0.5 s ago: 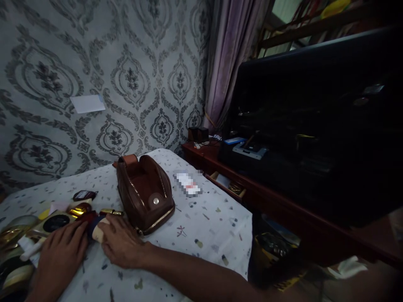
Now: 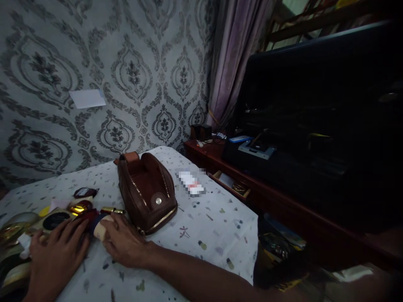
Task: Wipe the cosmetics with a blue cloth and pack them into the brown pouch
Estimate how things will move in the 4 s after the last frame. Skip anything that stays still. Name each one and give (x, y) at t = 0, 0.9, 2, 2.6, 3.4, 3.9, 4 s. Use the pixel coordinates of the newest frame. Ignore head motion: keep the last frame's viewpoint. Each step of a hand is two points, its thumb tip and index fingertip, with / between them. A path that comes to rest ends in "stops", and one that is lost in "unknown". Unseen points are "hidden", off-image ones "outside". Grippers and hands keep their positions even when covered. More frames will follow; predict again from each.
pink tube: (54, 211) (54, 211) (54, 211) (54, 211) (54, 211) (60, 197) (65, 190)
left hand: (85, 232)/(94, 214) (64, 225)/(70, 214) outside (11, 197)/(1, 191) unknown
right hand: (105, 242)/(100, 221) (110, 235)/(98, 221) stops

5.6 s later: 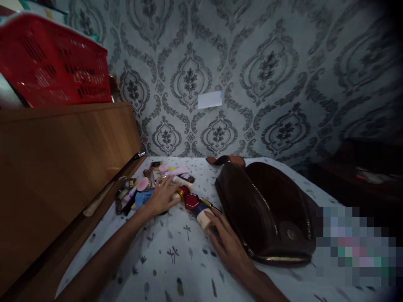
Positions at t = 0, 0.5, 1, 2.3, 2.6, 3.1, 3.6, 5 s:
dark red faceted jar: (191, 201) (191, 201) (191, 201) (191, 201) (197, 186) (195, 183) hidden (173, 230)
beige jar with navy lid: (203, 216) (201, 220) (202, 219) (204, 215) (207, 200) stops
left hand: (176, 198)/(180, 186) (196, 217)/(210, 207) (203, 201)/(210, 198) (206, 227)/(206, 207) (199, 196)/(204, 186) (200, 188)/(196, 176) unknown
right hand: (211, 230)/(204, 212) (211, 236)/(200, 226) (206, 241)/(202, 223) (215, 235)/(212, 211) (214, 235)/(209, 215) (206, 242)/(202, 223) (207, 225)/(204, 206) (173, 244)/(172, 220)

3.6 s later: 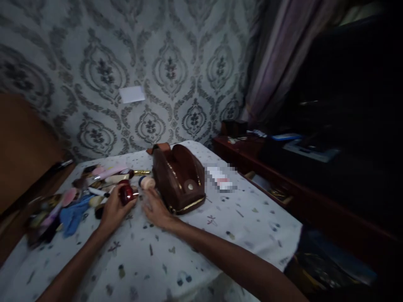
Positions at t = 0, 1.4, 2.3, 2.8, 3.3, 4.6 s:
blue cloth: (74, 214) (73, 209) (82, 205) (98, 211) (129, 212) (113, 214)
dark red faceted jar: hidden (117, 226) (119, 227) (126, 220) (135, 217) (137, 212)
right hand: (142, 206)/(139, 192) (112, 239)/(109, 218) (105, 247)/(108, 224) (116, 233)/(120, 216) (121, 228)/(128, 213) (122, 225)/(126, 205)

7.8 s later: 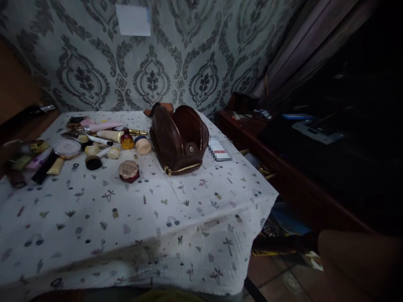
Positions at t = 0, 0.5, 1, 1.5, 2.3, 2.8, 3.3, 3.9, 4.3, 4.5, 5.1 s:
blue cloth: hidden hidden (101, 151) (123, 164) (120, 162) (124, 163) (125, 165) (117, 162) (120, 165) stops
dark red faceted jar: (128, 171) (128, 171) (128, 171) (130, 173) (136, 167) (137, 168) (139, 168) (134, 168) stops

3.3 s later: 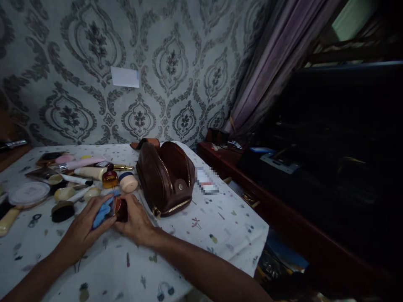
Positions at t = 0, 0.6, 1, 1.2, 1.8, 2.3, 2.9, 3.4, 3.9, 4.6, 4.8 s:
blue cloth: (104, 211) (94, 207) (97, 209) (97, 211) (97, 213) (97, 213) (95, 214) hidden hidden (126, 174) (115, 178)
beige jar with navy lid: (128, 182) (128, 182) (128, 182) (128, 182) (128, 182) (128, 182) (128, 182) (128, 182) (128, 182) (131, 179) (125, 171)
left hand: (112, 215)/(114, 195) (97, 207)/(100, 204) (99, 214)/(99, 209) (100, 214)/(101, 207) (100, 214)/(101, 208) (99, 215)/(99, 211) (101, 213)/(101, 211) (106, 200)/(111, 185) (89, 186)/(99, 175) (125, 185)/(133, 175) (121, 176)/(129, 167)
right hand: (109, 224)/(115, 199) (111, 225)/(117, 195) (113, 225)/(120, 195) (112, 224)/(120, 194) (111, 225)/(120, 194) (111, 224)/(121, 195) (113, 222)/(119, 194) (117, 221)/(120, 192) (117, 220)/(118, 196) stops

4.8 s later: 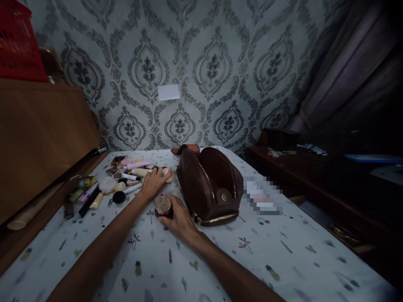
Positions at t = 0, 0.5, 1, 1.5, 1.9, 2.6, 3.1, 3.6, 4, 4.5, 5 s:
blue cloth: (160, 180) (142, 185) (121, 190) (126, 188) (106, 188) (88, 179) (106, 170) (77, 189) (87, 180) (97, 171) (86, 179)
left hand: (164, 179)/(171, 172) (166, 189)/(174, 179) (119, 198)/(127, 192) (122, 195)/(132, 191) (105, 198)/(111, 190) (91, 179)/(90, 176) (109, 165)/(108, 165) (73, 190)/(79, 187) (100, 175)/(99, 173) (98, 162)/(93, 159) (85, 175)/(89, 173)

